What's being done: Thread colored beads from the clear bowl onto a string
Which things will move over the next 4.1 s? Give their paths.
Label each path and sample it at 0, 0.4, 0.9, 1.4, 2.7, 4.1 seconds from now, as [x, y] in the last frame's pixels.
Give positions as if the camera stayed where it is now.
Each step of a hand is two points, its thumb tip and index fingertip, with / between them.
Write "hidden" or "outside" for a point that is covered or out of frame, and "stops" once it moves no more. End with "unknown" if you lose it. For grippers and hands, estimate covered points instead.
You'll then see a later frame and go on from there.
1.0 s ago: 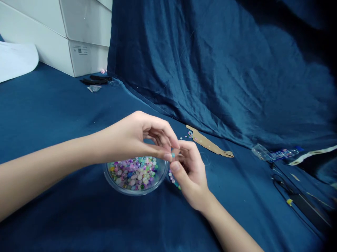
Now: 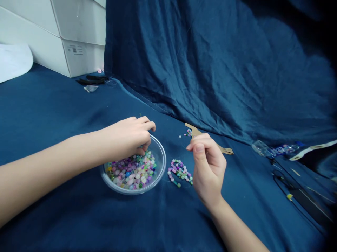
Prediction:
clear string with colored beads: [180, 172] [180, 171] [179, 170] [174, 174] [172, 175] [175, 170]
light blue bead: hidden hidden [153, 144] [163, 148] [162, 150] [163, 151]
left hand: [142, 150]/[140, 152] [137, 148]/[138, 153] [154, 146]/[154, 148] [161, 155]/[167, 148] stops
right hand: [197, 142]/[188, 153] [187, 147]/[180, 158] [185, 150]/[177, 163] [174, 155]/[167, 162] [170, 156]/[166, 165] [164, 156]/[164, 164]

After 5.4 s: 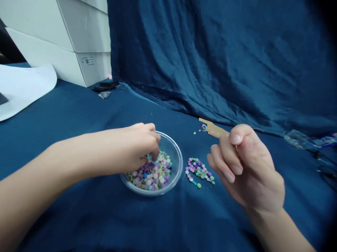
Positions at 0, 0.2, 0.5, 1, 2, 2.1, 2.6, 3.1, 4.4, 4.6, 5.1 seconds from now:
clear string with colored beads: [199, 171] [198, 169] [199, 172] [201, 174] hidden hidden hidden hidden [206, 169] [205, 168] [204, 172]
lilac bead: hidden hidden hidden hidden [181, 154] [181, 154] [182, 158] [181, 154] [191, 176] stops
right hand: [238, 136]/[236, 145] [215, 138]/[212, 148] [199, 143]/[197, 154] [191, 147]/[191, 158] [187, 161]/[189, 168] [187, 161]/[188, 168] [180, 160]/[184, 168] [179, 161]/[183, 171] [203, 147]/[198, 159] [204, 145]/[197, 159] [198, 151]/[195, 168]

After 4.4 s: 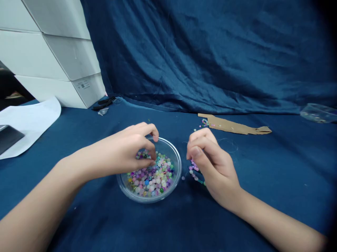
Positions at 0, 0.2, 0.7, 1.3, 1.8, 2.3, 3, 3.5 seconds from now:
clear string with colored beads: [195, 170] [195, 169] [195, 174] [198, 168] [198, 168] hidden hidden [202, 164]
purple bead: hidden hidden [172, 152] [172, 157] [172, 157] [174, 159] [174, 164] hidden
left hand: [154, 159]/[153, 163] [154, 170]/[154, 173] [170, 157]/[172, 154] [171, 163]/[179, 156] [170, 163]/[178, 157] [172, 166]/[179, 160] [174, 168]/[175, 154] [172, 156]/[170, 153]
right hand: [189, 148]/[188, 161] [191, 146]/[188, 161] [186, 153]/[187, 171] [180, 164]/[182, 179] [178, 165]/[182, 180] [174, 161]/[176, 176] [168, 173]/[172, 167] [178, 159]/[178, 164]

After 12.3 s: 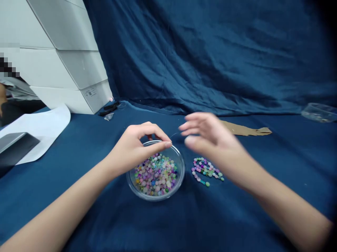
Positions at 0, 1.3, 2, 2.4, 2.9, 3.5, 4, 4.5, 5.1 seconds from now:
clear string with colored beads: [206, 170] [207, 179] [203, 171] [202, 173] hidden hidden hidden hidden hidden
left hand: [172, 144]/[170, 145] [180, 154]/[180, 157] [154, 161]/[151, 160] [163, 156]/[165, 158] [174, 159]/[175, 152] [174, 162]/[176, 152] stops
right hand: [183, 139]/[182, 123] [179, 157]/[176, 167] [184, 139]/[184, 145] [179, 143]/[180, 150] [179, 151]/[176, 153] [177, 154]/[174, 158] stops

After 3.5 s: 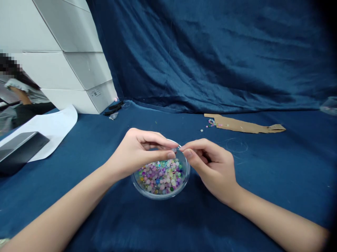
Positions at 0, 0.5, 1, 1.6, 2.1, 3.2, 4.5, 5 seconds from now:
left hand: [179, 158]/[181, 147] [179, 158]/[179, 147] [179, 159]/[179, 148] [179, 158]/[181, 149] [178, 160]/[183, 154] [177, 155]/[183, 150] [159, 157]/[158, 158] [173, 148]/[162, 162]
right hand: [182, 150]/[178, 154] [182, 151]/[180, 155] [182, 151]/[180, 156] [183, 151]/[181, 156] [178, 152]/[180, 160] [177, 153]/[179, 161] [186, 142]/[188, 160] [190, 146]/[189, 164]

